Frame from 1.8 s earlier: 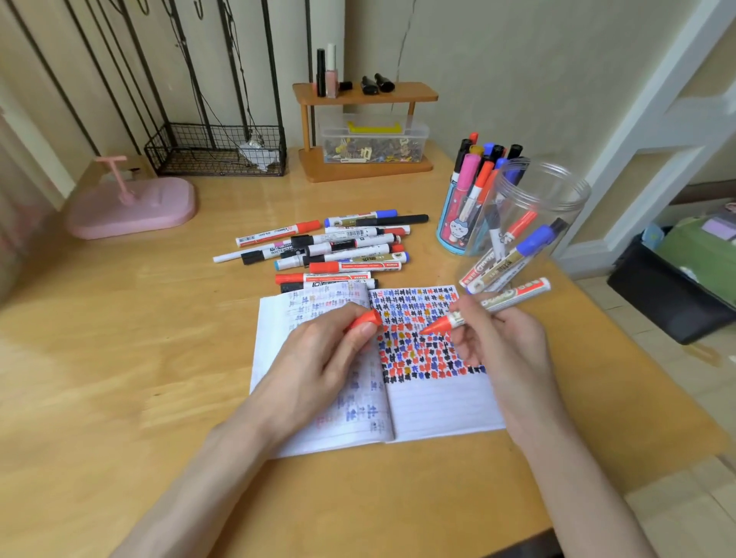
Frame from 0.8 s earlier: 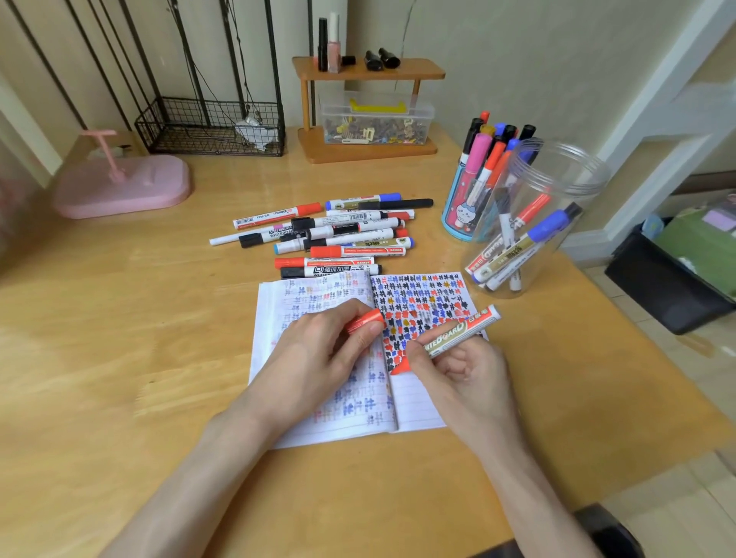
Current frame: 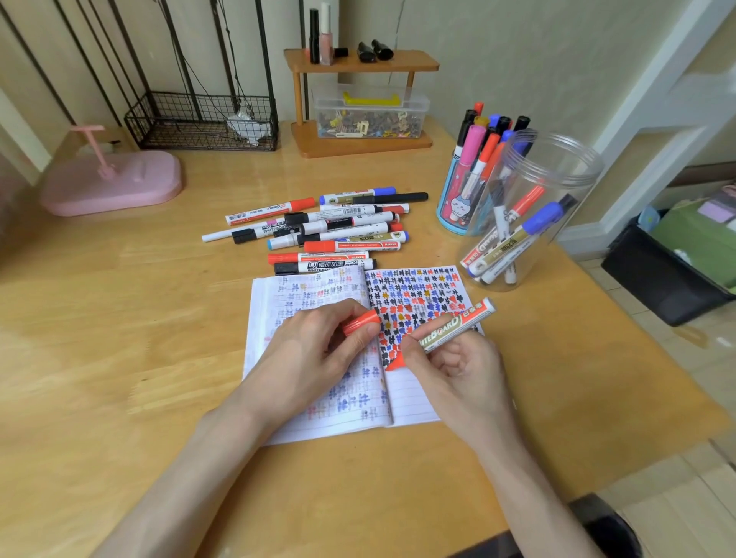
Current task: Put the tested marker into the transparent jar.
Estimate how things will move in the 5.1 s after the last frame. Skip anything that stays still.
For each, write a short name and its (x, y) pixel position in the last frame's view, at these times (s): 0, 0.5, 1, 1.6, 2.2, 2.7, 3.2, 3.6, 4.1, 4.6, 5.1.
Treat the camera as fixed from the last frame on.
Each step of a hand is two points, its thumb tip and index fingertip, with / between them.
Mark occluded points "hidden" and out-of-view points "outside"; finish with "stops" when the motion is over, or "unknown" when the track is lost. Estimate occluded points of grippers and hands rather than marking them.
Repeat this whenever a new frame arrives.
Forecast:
red whiteboard marker with gold label: (440, 334) (442, 334) (480, 312) (440, 313) (443, 319) (416, 298) (406, 308) (521, 171) (645, 103) (556, 172) (523, 219)
left hand: (376, 323)/(369, 332) (379, 326)/(371, 332) (368, 319)/(378, 310) (375, 324)/(376, 314) (391, 335)/(392, 327) (383, 312)/(377, 307) (403, 318)/(397, 305) (422, 321)/(421, 288) (409, 323)/(419, 298) (403, 321)/(418, 298) (393, 319)/(410, 298)
right hand: (405, 344)/(412, 348) (407, 341)/(413, 346) (438, 312)/(450, 307) (435, 306)/(430, 310) (429, 318)/(421, 327) (442, 310)/(473, 267) (418, 305)/(412, 293) (502, 181)/(557, 116) (638, 106)/(706, 70) (539, 154)/(573, 131) (508, 180)/(546, 156)

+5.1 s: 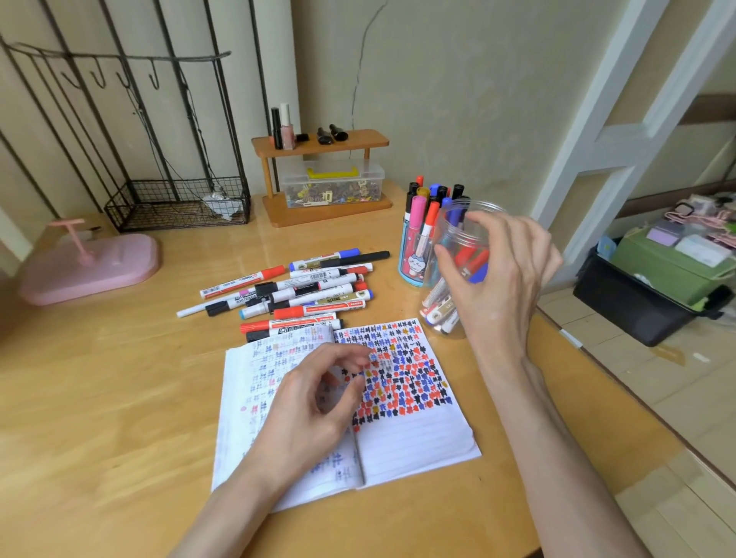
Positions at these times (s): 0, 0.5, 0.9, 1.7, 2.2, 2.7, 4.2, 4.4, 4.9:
red whiteboard marker with white barrel: (320, 307) (317, 308) (320, 307) (371, 342) (391, 350) (395, 354) (401, 346) (425, 340) (415, 388)
left hand: (356, 379)/(368, 358) (326, 366)/(343, 355) (325, 363)/(340, 354) (343, 356)/(340, 372) (357, 368)/(359, 400) (354, 376)/(355, 408) (352, 375)/(345, 406) (331, 373)/(326, 399) (341, 381)/(338, 384)
right hand: (443, 245)/(470, 224) (344, 312)/(337, 296) (343, 310)/(347, 298) (365, 342)/(363, 361) (369, 356)/(362, 363) (368, 362)/(359, 366) (383, 338)/(379, 364) (403, 334)/(403, 356) (383, 392)/(386, 403)

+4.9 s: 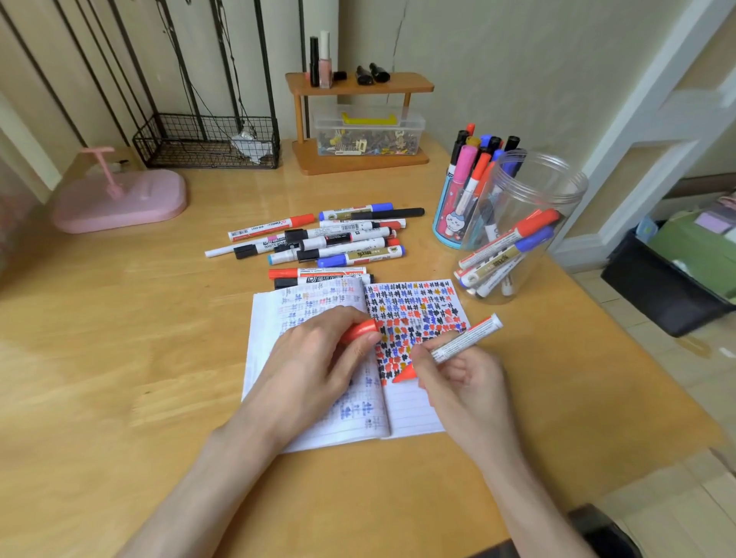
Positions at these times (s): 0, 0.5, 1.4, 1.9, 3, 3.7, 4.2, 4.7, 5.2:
red whiteboard marker with white barrel: (449, 349) (447, 348) (477, 329) (442, 337) (723, 403) (723, 548) hidden hidden hidden
left hand: (375, 333)/(370, 336) (377, 332)/(369, 337) (376, 334)/(376, 324) (387, 346)/(387, 338) (533, 389)/(555, 388) (610, 440)/(620, 422) (518, 364)/(537, 352) (360, 327)/(375, 320) (361, 322)/(371, 312)
right hand: (414, 349)/(418, 360) (413, 350)/(416, 357) (447, 321)/(446, 324) (414, 342)/(415, 341) outside outside (611, 349)/(613, 347) (383, 302)/(388, 286) (371, 269)/(375, 263)

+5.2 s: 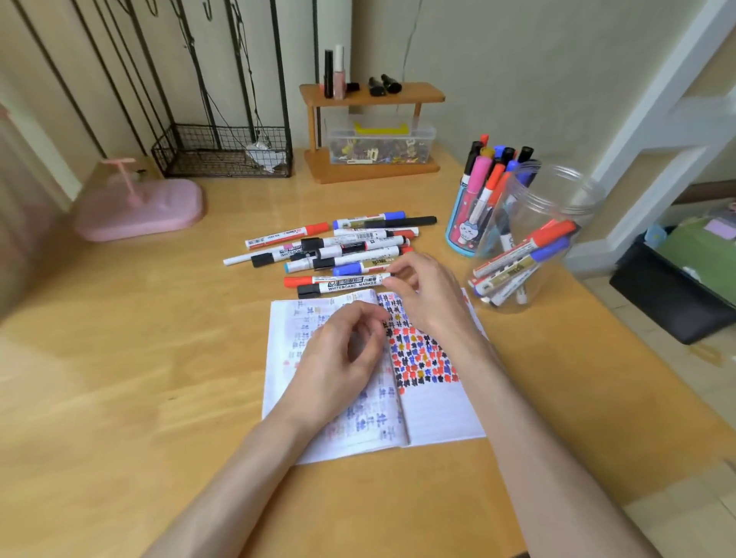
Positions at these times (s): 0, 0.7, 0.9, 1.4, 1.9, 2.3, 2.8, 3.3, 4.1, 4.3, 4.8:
black-capped whiteboard marker: (346, 284) (415, 309) (432, 315) (523, 294) (466, 352) (461, 355) (461, 356) (462, 355) (482, 347) (461, 347) (458, 350)
left hand: (378, 331)/(389, 321) (386, 321)/(380, 319) (395, 333)/(386, 338) (366, 328)/(367, 339) (396, 344)/(397, 337) (393, 345)/(394, 342) (392, 344)/(392, 341) (386, 339)/(391, 330) (400, 353)/(405, 334) (400, 351)/(415, 338) (398, 351)/(409, 344)
right hand: (386, 278)/(390, 272) (456, 286)/(448, 288) (444, 291)/(439, 316) (482, 287)/(472, 298) (428, 353)/(432, 363) (426, 358)/(431, 373) (425, 359)/(430, 369) (426, 358)/(431, 370) (469, 331)/(448, 340) (452, 337)/(436, 358) (444, 350)/(431, 350)

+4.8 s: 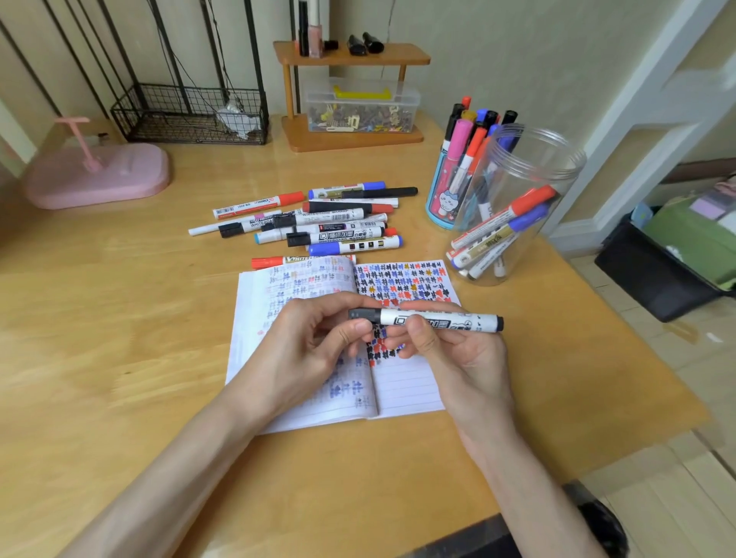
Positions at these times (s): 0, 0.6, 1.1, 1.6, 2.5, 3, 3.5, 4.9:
black-capped whiteboard marker: (427, 320) (504, 325) outside outside hidden hidden hidden hidden
red whiteboard marker with gold label: (302, 261) (302, 261) (302, 261) (302, 261) (302, 261) (302, 261) (302, 253) (418, 281)
left hand: (367, 321)/(379, 314) (395, 333)/(409, 320) (588, 402)/(610, 400) (629, 414)/(650, 415) (381, 318)/(402, 317) (337, 300)/(354, 283) (338, 301)/(357, 286) (382, 302)/(396, 318)
right hand: (414, 320)/(402, 321) (529, 313)/(515, 321) outside outside (441, 307)/(445, 305) (354, 254)/(349, 246) (354, 248)/(353, 243) (399, 276)/(393, 306)

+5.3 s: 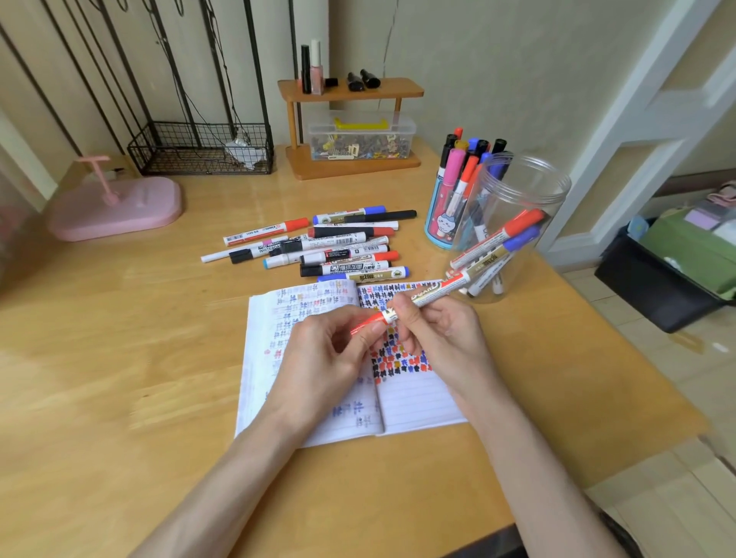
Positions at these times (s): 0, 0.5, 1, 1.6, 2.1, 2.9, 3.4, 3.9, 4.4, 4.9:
red whiteboard marker with gold label: (411, 305) (446, 288) (435, 331) (431, 341) (430, 343) (465, 328) (432, 333) (427, 331) (413, 296) (552, 173)
left hand: (381, 323)/(386, 328) (366, 320)/(363, 347) (362, 318)/(360, 325) (370, 322)/(367, 327) (365, 320)/(365, 316) (377, 341)/(380, 329) (380, 344)/(382, 334) (380, 340)/(383, 333) (384, 320)/(377, 328) (402, 326)/(408, 316)
right hand: (396, 299)/(400, 328) (429, 284)/(422, 305) (412, 330)/(415, 347) (407, 345)/(413, 357) (404, 345)/(410, 360) (440, 317)/(438, 329) (436, 316)/(413, 346) (426, 317)/(406, 340) (418, 320)/(425, 285) (525, 187)/(541, 166)

